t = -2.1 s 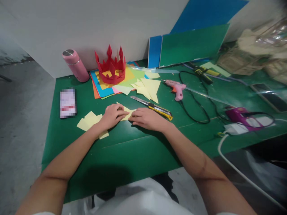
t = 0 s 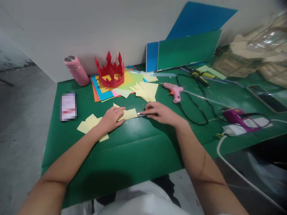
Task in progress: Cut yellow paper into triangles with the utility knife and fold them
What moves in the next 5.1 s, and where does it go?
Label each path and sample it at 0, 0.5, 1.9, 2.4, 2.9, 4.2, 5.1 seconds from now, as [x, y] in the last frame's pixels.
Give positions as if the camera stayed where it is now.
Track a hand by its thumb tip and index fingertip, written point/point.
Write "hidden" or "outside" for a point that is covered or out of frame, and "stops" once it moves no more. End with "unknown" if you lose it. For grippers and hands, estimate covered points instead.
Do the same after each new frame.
yellow utility knife: [147, 113] [143, 114] [145, 113] [146, 114] [141, 117] [137, 123] [150, 110]
left hand: [125, 119]/[123, 117] [122, 114]/[122, 116] [121, 116]/[130, 115] [120, 117]/[128, 113] [119, 116]/[128, 114] [119, 115]/[127, 113] [126, 119]/[129, 115]
right hand: [147, 115]/[139, 114] [144, 115]/[138, 115] [145, 115]/[139, 115] [146, 116]/[140, 115] [141, 118]/[135, 118] [139, 123]/[133, 123] [127, 125]/[123, 106]

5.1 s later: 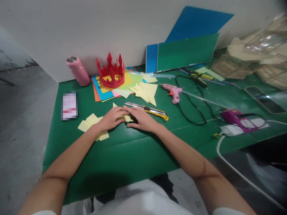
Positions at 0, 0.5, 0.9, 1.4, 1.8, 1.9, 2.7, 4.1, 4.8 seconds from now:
yellow utility knife: [148, 110] [148, 110] [148, 110] [148, 110] [146, 108] [148, 106] [165, 105] stops
folded yellow paper sheet: [121, 112] [124, 112] [123, 110] [125, 108] [137, 94] [139, 91] [132, 102] [125, 114] [122, 114]
yellow paper offcut strip: [128, 118] [122, 120] [98, 129] [92, 128] [92, 124] stops
pile of yellow paper scraps: [91, 125] [91, 125] [87, 132] [82, 130] stops
left hand: [125, 119]/[129, 114] [122, 117]/[125, 119] [94, 127]/[99, 132] [97, 128]/[101, 127] [126, 123]/[129, 122] [129, 121]/[133, 121] [124, 110]/[119, 99] [125, 111]/[122, 107] [124, 112]/[114, 101]
right hand: [127, 125]/[123, 106] [130, 118]/[124, 113] [132, 115]/[128, 116] [133, 114]/[129, 113] [147, 111]/[138, 102] [149, 108]/[141, 99] [143, 107]/[137, 107] [135, 111]/[137, 113] [133, 121]/[127, 114]

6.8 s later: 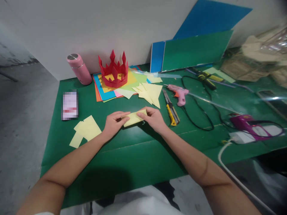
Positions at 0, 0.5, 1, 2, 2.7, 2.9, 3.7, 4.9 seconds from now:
folded yellow paper sheet: [135, 118] [135, 118] [134, 118] [135, 118] [133, 119] [133, 119] [130, 122] [134, 119]
left hand: [129, 117]/[130, 113] [129, 117]/[130, 114] [129, 117]/[130, 113] [129, 117]/[132, 114] [130, 119]/[132, 120] [130, 120]/[132, 120] [129, 119]/[131, 121] [129, 119]/[131, 119]
right hand: [137, 114]/[138, 115] [137, 114]/[137, 114] [137, 113]/[137, 114] [137, 113]/[136, 114] [135, 115]/[134, 112] [135, 116]/[136, 112] [126, 125]/[131, 120] [138, 115]/[139, 116]

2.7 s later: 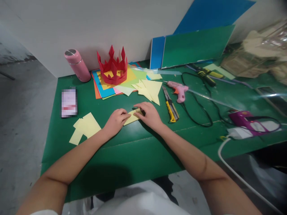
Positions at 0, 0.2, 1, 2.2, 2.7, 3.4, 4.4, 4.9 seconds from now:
left hand: [129, 117]/[131, 117] [130, 117]/[131, 117] [129, 116]/[130, 118] [128, 116]/[131, 116] [125, 113]/[129, 113] [129, 116]/[131, 115] [128, 115]/[131, 110] [128, 116]/[133, 114]
right hand: [135, 112]/[134, 109] [135, 113]/[136, 109] [125, 122]/[131, 117] [137, 112]/[139, 113] [138, 110]/[140, 112] [138, 109]/[141, 111] stops

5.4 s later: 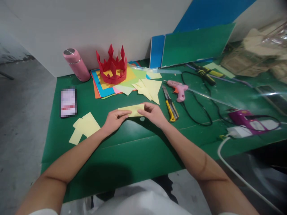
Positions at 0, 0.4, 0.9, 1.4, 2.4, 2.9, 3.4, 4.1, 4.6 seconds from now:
folded yellow paper sheet: [133, 110] [134, 111] [130, 108] [133, 111] [137, 106] [134, 109] [134, 107] [133, 110] [132, 110]
left hand: [127, 115]/[131, 113] [129, 116]/[132, 113] [126, 112]/[129, 110] [129, 116]/[132, 112] [118, 108]/[114, 97] [124, 112]/[123, 107] [124, 111]/[124, 112] [124, 115]/[125, 115] [125, 114]/[125, 117]
right hand: [136, 112]/[137, 110] [133, 118]/[132, 113] [138, 113]/[141, 114] [134, 115]/[133, 111] [140, 109]/[140, 107] [137, 111]/[140, 113] [137, 111]/[138, 109] [139, 113]/[137, 115] [139, 113]/[137, 115]

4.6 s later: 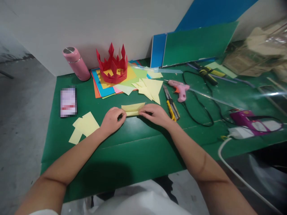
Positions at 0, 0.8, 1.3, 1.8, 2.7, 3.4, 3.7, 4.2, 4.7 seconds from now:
left hand: [126, 114]/[125, 117] [126, 116]/[126, 118] [127, 116]/[127, 117] [126, 116]/[127, 117] [127, 115]/[126, 118] [127, 123]/[133, 117] [126, 124]/[134, 118] [127, 123]/[134, 118] [131, 122]/[135, 118]
right hand: [140, 113]/[138, 115] [140, 114]/[139, 113] [139, 114]/[138, 116] [139, 113]/[138, 115] [139, 113]/[138, 115] [139, 113]/[138, 114] [137, 119]/[137, 118] [143, 117]/[145, 119] [139, 111]/[136, 101]

